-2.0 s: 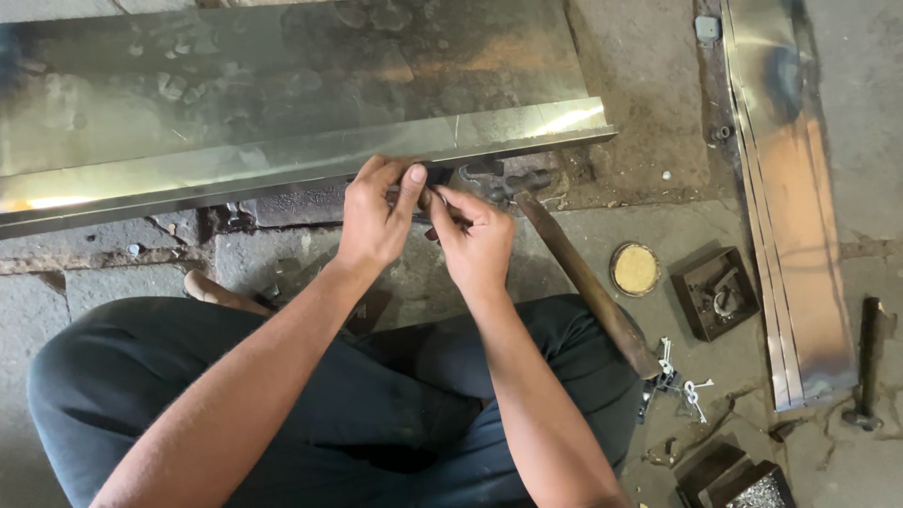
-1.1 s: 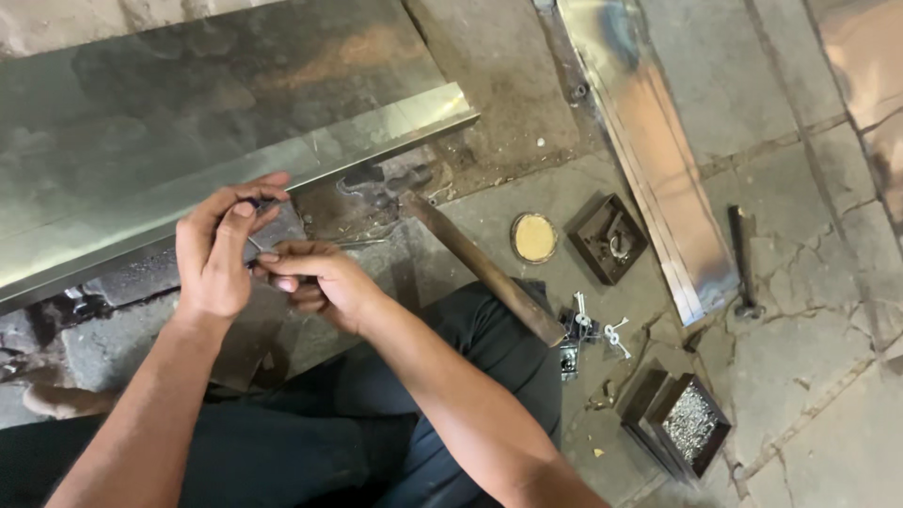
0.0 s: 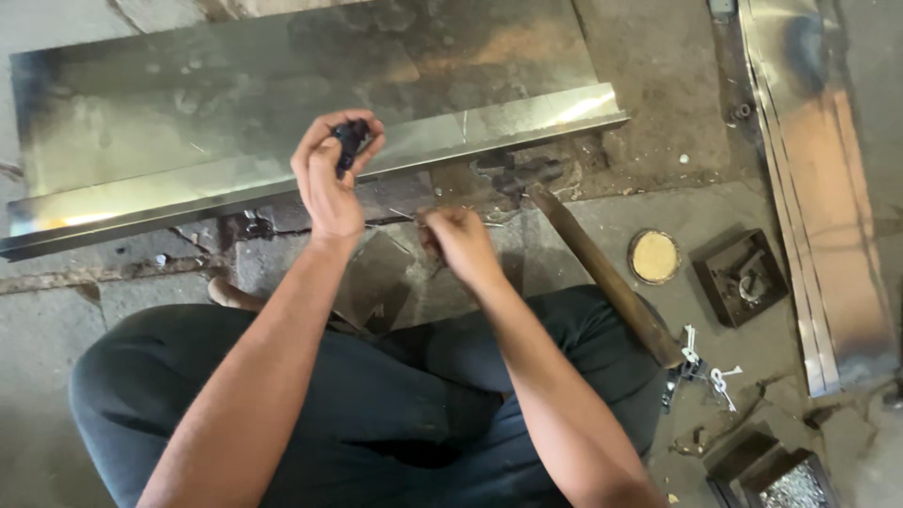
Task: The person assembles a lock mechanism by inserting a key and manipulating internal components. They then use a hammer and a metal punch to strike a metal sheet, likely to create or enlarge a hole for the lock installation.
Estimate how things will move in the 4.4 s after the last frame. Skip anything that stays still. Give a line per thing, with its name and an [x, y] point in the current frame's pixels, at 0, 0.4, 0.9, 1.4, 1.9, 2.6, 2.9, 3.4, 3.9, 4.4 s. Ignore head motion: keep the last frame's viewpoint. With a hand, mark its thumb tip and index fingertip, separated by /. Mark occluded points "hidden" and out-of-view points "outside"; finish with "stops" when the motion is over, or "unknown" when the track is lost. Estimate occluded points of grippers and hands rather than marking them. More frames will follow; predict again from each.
small black lock: [348, 143] [333, 156] [340, 158] [340, 163] [346, 163] [354, 167] [357, 166] [365, 160] [409, 187] [396, 201]
small silver key: [405, 216] [425, 250] [473, 261] stops
left hand: [329, 141]/[362, 120] [315, 158]/[334, 139] [324, 163]/[345, 149] [326, 168]/[349, 148] [335, 165]/[354, 149] [339, 171]/[361, 152] [341, 172]/[361, 151] [347, 146]/[360, 116] [374, 147]/[433, 164] [367, 159]/[423, 176]
right hand: [424, 214]/[427, 241] [420, 268]/[428, 262] [686, 276]/[720, 243] [676, 273]/[671, 274] [697, 253]/[708, 253] [639, 261]/[670, 247] [641, 262]/[663, 253] [805, 213]/[714, 194] [516, 207]/[463, 200] [697, 254]/[721, 233]

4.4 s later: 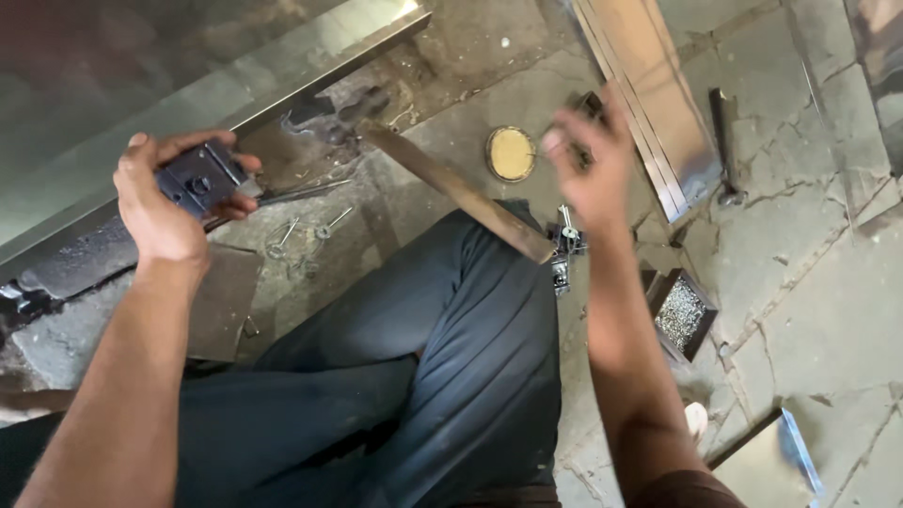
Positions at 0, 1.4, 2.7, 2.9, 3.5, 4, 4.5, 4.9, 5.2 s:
small black lock: [202, 178] [182, 176] [195, 170] [249, 162] [250, 162] [248, 163] [253, 162] [238, 158] [238, 158]
left hand: [131, 136]/[226, 137] [112, 144]/[204, 143] [130, 137]/[224, 134] [189, 127]/[270, 129] [199, 138]/[273, 130] [193, 138]/[269, 131] [199, 140]/[273, 134] [181, 137]/[253, 122] [181, 136]/[254, 122]
right hand: [545, 141]/[560, 113] [525, 161]/[536, 137] [524, 161]/[483, 116] [307, 189]/[266, 136] [283, 210]/[231, 167] [290, 214]/[232, 170] [299, 206]/[247, 166] [300, 217]/[232, 174] [282, 230]/[215, 184]

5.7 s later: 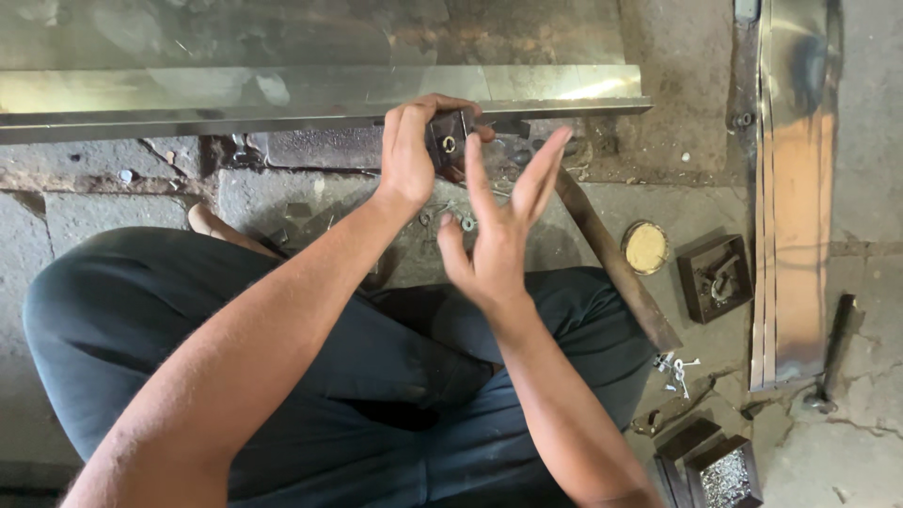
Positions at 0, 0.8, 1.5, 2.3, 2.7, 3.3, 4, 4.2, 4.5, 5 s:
small black lock: [450, 138] [448, 125] [449, 117] [439, 121] [437, 122] [436, 119] [439, 134] [445, 141] [447, 144] [449, 148]
left hand: [424, 102]/[474, 109] [415, 99]/[456, 87] [419, 103]/[453, 85] [413, 97]/[449, 88] [410, 96]/[448, 89] [408, 93]/[444, 85] [409, 91]/[454, 96] [417, 94]/[469, 106] [420, 99]/[473, 112] [426, 105]/[476, 119]
right hand: [446, 212]/[469, 141] [437, 230]/[464, 140] [427, 230]/[443, 143] [444, 213]/[455, 143] [442, 214]/[452, 142] [434, 221]/[446, 143] [492, 202]/[464, 140] [512, 202]/[462, 153] [512, 197]/[464, 155] [497, 189]/[461, 151]

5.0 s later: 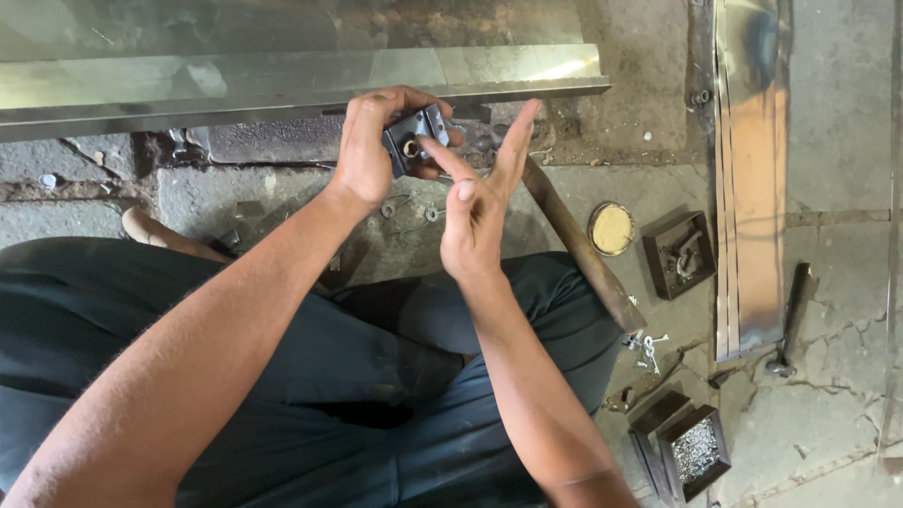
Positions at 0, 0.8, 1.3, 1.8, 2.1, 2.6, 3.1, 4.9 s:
small black lock: [416, 140] [350, 76] [265, 86] [343, 84] [354, 72] [354, 67] [335, 7] [332, 61]
left hand: [390, 94]/[443, 108] outside/[386, 30] outside outside [313, 50]/[311, 41] [314, 35]/[312, 67] outside/[300, 5] [313, 63]/[303, 57]
right hand: [465, 182]/[428, 143] [417, 242]/[431, 235] [387, 125]/[391, 112] [380, 95]/[386, 81] [391, 86]/[396, 71] [386, 97]/[389, 85] outside unknown

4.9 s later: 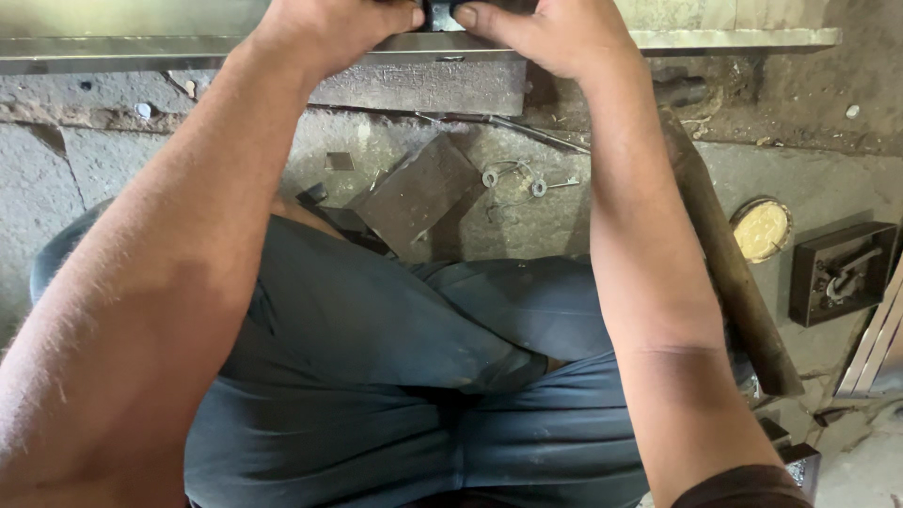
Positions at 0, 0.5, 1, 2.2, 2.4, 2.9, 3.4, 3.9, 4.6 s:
small black lock: [442, 14] [449, 19] [447, 25] [451, 35] [455, 37] [440, 31] [450, 35] [452, 37] [459, 50]
large folded metal sheet: [395, 47] [395, 47] [399, 47] [387, 40] [392, 39] [302, 31] stops
left hand: [421, 17]/[408, 8] [434, 57]/[402, 12] [437, 83]/[427, 12] [439, 86]/[432, 27] [440, 90]/[436, 28] [429, 13]/[416, 5] [425, 14]/[416, 1] [434, 19]/[418, 2] [436, 33]/[424, 44]

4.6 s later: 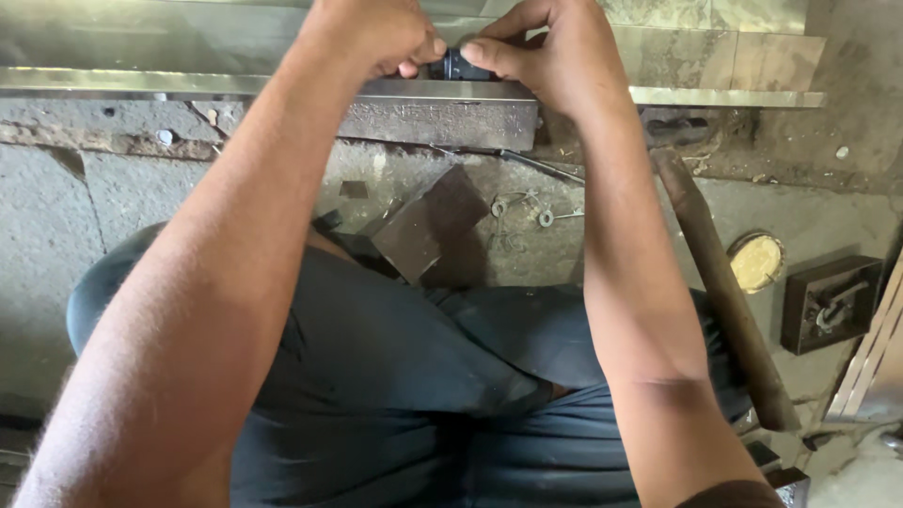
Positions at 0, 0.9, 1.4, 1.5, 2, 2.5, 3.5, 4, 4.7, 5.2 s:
small black lock: [463, 63] [466, 61] [504, 7] outside [502, 188] [525, 172] [477, 87] [471, 83] [460, 66] [458, 68]
large folded metal sheet: [367, 42] [367, 42] [377, 63] [375, 26] outside outside outside outside outside outside
left hand: [439, 44]/[426, 54] [447, 45]/[434, 53] [441, 33]/[420, 33] [426, 66]/[405, 47] [401, 81]/[409, 78] [398, 76]/[397, 66] [395, 83]/[406, 77] [403, 75]/[398, 58] [432, 51]/[428, 39] [435, 44]/[419, 49]
right hand: [469, 53]/[482, 40] [477, 59]/[491, 38] [543, 9]/[551, 2] [606, 14]/outside [524, 215]/[532, 199] [539, 191]/[553, 163] [496, 75]/[491, 58] [493, 81]/[492, 66] [480, 60]/[485, 44] [474, 57]/[482, 45]

